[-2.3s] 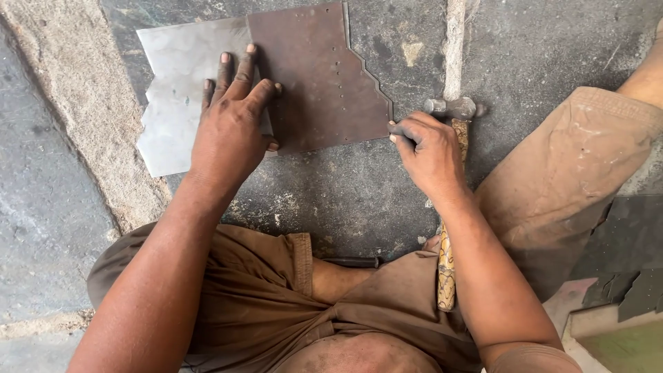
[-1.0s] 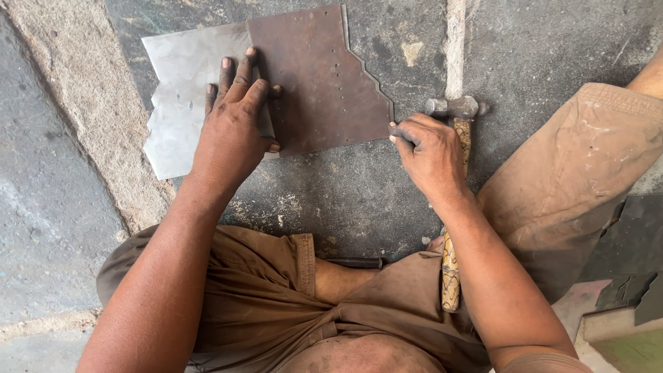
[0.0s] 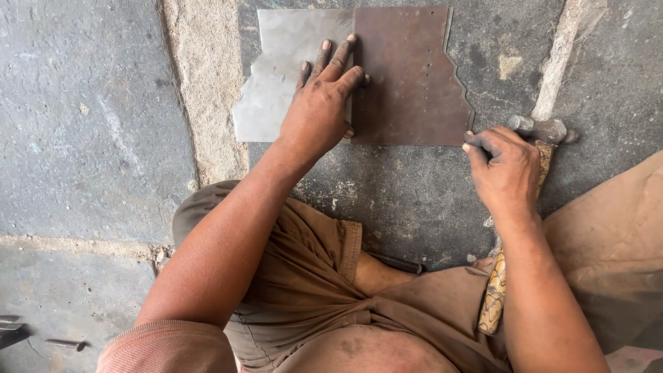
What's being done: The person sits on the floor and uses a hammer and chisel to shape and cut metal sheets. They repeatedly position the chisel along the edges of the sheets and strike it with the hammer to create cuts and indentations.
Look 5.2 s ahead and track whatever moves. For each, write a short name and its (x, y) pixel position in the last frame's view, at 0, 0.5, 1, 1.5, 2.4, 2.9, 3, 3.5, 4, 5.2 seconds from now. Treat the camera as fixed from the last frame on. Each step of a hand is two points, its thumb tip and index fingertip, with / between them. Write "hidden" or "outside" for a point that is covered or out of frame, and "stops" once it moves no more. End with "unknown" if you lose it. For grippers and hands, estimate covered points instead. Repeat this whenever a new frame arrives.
ball-peen hammer with patterned yellow handle: (530, 197) (530, 197) (530, 197) (530, 197) (518, 262) (496, 277) (492, 269) (489, 303) (407, 346) outside
dark steel punch chisel: (395, 263) (395, 263) (395, 263) (395, 263) (395, 263) hidden hidden hidden (338, 203) hidden
left hand: (349, 126)/(362, 70) (339, 130)/(351, 70) (346, 134)/(363, 75) (347, 140)/(365, 75) (393, 234)/(407, 229) (385, 310)/(390, 298) (391, 314)/(390, 303) (389, 324)/(393, 302) (356, 282)/(331, 258) (348, 252)/(342, 240)
right hand: (472, 141)/(475, 136) (463, 147)/(468, 140) (472, 150)/(474, 142) (476, 155)/(478, 150) (552, 244)/(583, 229) (488, 363)/(549, 344) (488, 351)/(535, 326) outside/(511, 366) outside outside

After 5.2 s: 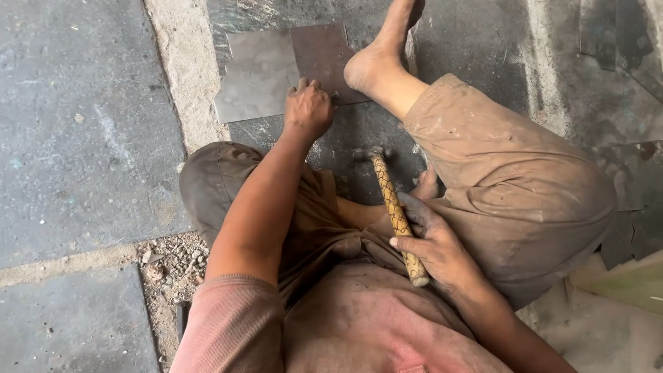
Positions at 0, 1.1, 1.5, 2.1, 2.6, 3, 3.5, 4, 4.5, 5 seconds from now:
ball-peen hammer with patterned yellow handle: (394, 210) (414, 153) (418, 155) (536, 78) (433, 88) (456, 92) (443, 90) (431, 98) (427, 96) (394, 101)
dark steel punch chisel: hidden (366, 72) (356, 78) (358, 76) (368, 86) (339, 54) (351, 47) (291, 29) (299, 54) (303, 61)
left hand: (329, 100)/(322, 104) (379, 66)/(378, 47) (373, 74)/(370, 65) (370, 73)/(369, 57) (355, 86)/(372, 61) (359, 49)/(356, 44) (363, 40)/(358, 28) (307, 16)/(299, 9) (320, 66)/(296, 49) (319, 71)/(298, 54)
right hand: (391, 242)/(392, 196) (418, 166)/(406, 156) (424, 172)/(414, 152) (492, 126)/(522, 91) (452, 128)/(460, 92) (451, 130)/(463, 94) (447, 103)/(433, 95) (427, 115)/(421, 121) (419, 116)/(413, 117) (407, 125)/(409, 91)

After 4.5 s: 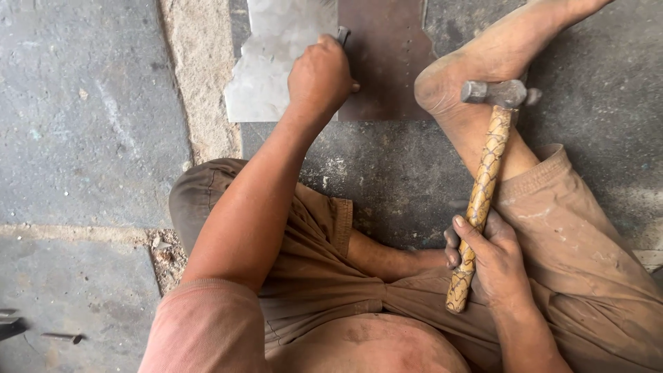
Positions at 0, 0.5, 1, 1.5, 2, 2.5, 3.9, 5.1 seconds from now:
ball-peen hammer with patterned yellow handle: (486, 181) (430, 188) (414, 185) (409, 197) (406, 218) (410, 231) (560, 219) (513, 194)
dark steel punch chisel: (341, 39) (348, 44) (349, 47) (349, 49) (345, 36) (406, 72) (418, 93) (392, 61)
left hand: (356, 83)/(326, 56) (356, 83)/(331, 55) (358, 84)/(332, 56) (358, 88)/(333, 56) (364, 60)/(354, 54) (407, 90)/(409, 60) (410, 104)/(418, 72) (400, 78)/(395, 61)
right hand: (457, 220)/(454, 206) (430, 237)/(451, 191) (419, 232)/(434, 187) (416, 244)/(434, 202) (413, 257)/(414, 221) (411, 277)/(410, 232) (494, 274)/(530, 264) (473, 268)/(526, 231)

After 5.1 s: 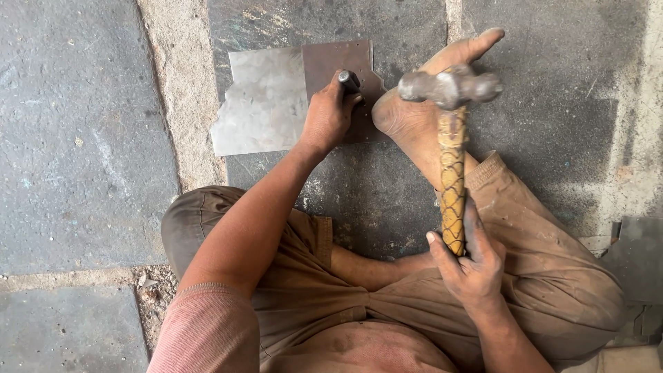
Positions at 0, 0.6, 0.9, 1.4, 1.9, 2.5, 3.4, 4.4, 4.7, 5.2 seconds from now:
ball-peen hammer with patterned yellow handle: (452, 166) (473, 145) (441, 148) (467, 135) (522, 134) (425, 131) (482, 112) (433, 123) (446, 107) (599, 111)
dark steel punch chisel: (349, 83) (369, 93) (353, 80) (354, 75) (360, 77) (371, 84) (358, 63) (351, 51) (353, 52) (361, 55)
left hand: (357, 95)/(352, 82) (357, 102)/(362, 77) (359, 92)/(355, 78) (357, 86)/(353, 68) (362, 88)/(355, 61) (359, 96)/(366, 66) (361, 73)/(351, 50) (358, 62)/(352, 50) (357, 63)/(348, 37) (360, 66)/(354, 40)
right hand: (433, 234)/(466, 193) (450, 215)/(477, 185) (439, 214)/(464, 168) (445, 210)/(478, 166) (458, 210)/(488, 180) (439, 195)/(460, 153) (458, 190)/(494, 145) (435, 189)/(457, 145) (438, 179)/(469, 130) (495, 160)/(528, 131)

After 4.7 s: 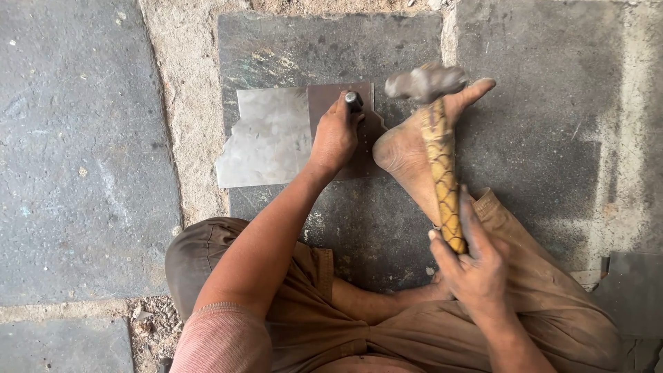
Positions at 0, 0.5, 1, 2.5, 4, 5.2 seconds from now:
ball-peen hammer with patterned yellow handle: (441, 166) (587, 196) (439, 153) (648, 178) (393, 326) (386, 348)
dark steel punch chisel: (353, 103) (360, 105) (351, 95) (346, 63) (329, 120) (249, 91)
brown perforated metal template: (342, 109) (342, 109) (342, 109) (342, 109) (342, 109) (430, 123)
left hand: (356, 113)/(349, 89) (359, 116)/(354, 91) (356, 106)/(353, 94) (350, 71)/(343, 62) (342, 108)/(341, 126) (260, 92)/(252, 90)
right hand: (434, 233)/(463, 190) (489, 226)/(520, 202) (443, 221)/(467, 174) (509, 223)/(535, 202) outside/(402, 366) (401, 171)/(414, 151)

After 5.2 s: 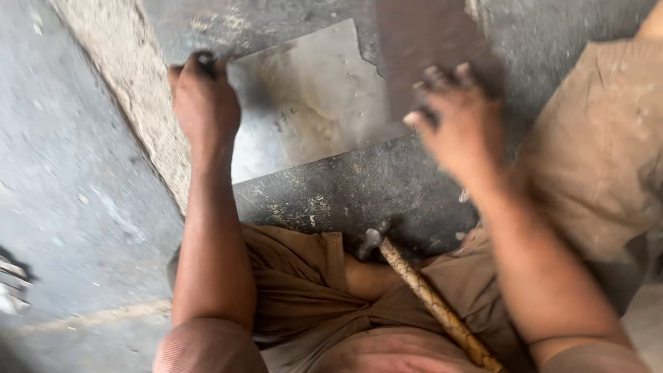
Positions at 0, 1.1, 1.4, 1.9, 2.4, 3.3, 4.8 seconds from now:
dark steel punch chisel: (205, 64) (209, 179) (204, 167) (212, 155) (333, 151) (373, 159) hidden
brown perforated metal template: (435, 52) (430, 38) (407, 42) (393, 41) (389, 55) (449, 62) (499, 64)
silver metal sheet with jagged ends: (306, 104) (299, 106) (296, 107) (307, 109) (341, 151) (405, 235) (405, 235)
left hand: (217, 62)/(210, 61) (199, 153)/(209, 151) (214, 158)/(219, 167) (223, 157)/(217, 154) (330, 164)/(331, 157) (371, 166)/(375, 151) outside
right hand: (409, 120)/(423, 88) (441, 137)/(524, 70) (427, 142)/(497, 76) (436, 115)/(497, 78) (479, 86)/(494, 79) (515, 96)/(535, 106) (446, 145)/(454, 137)

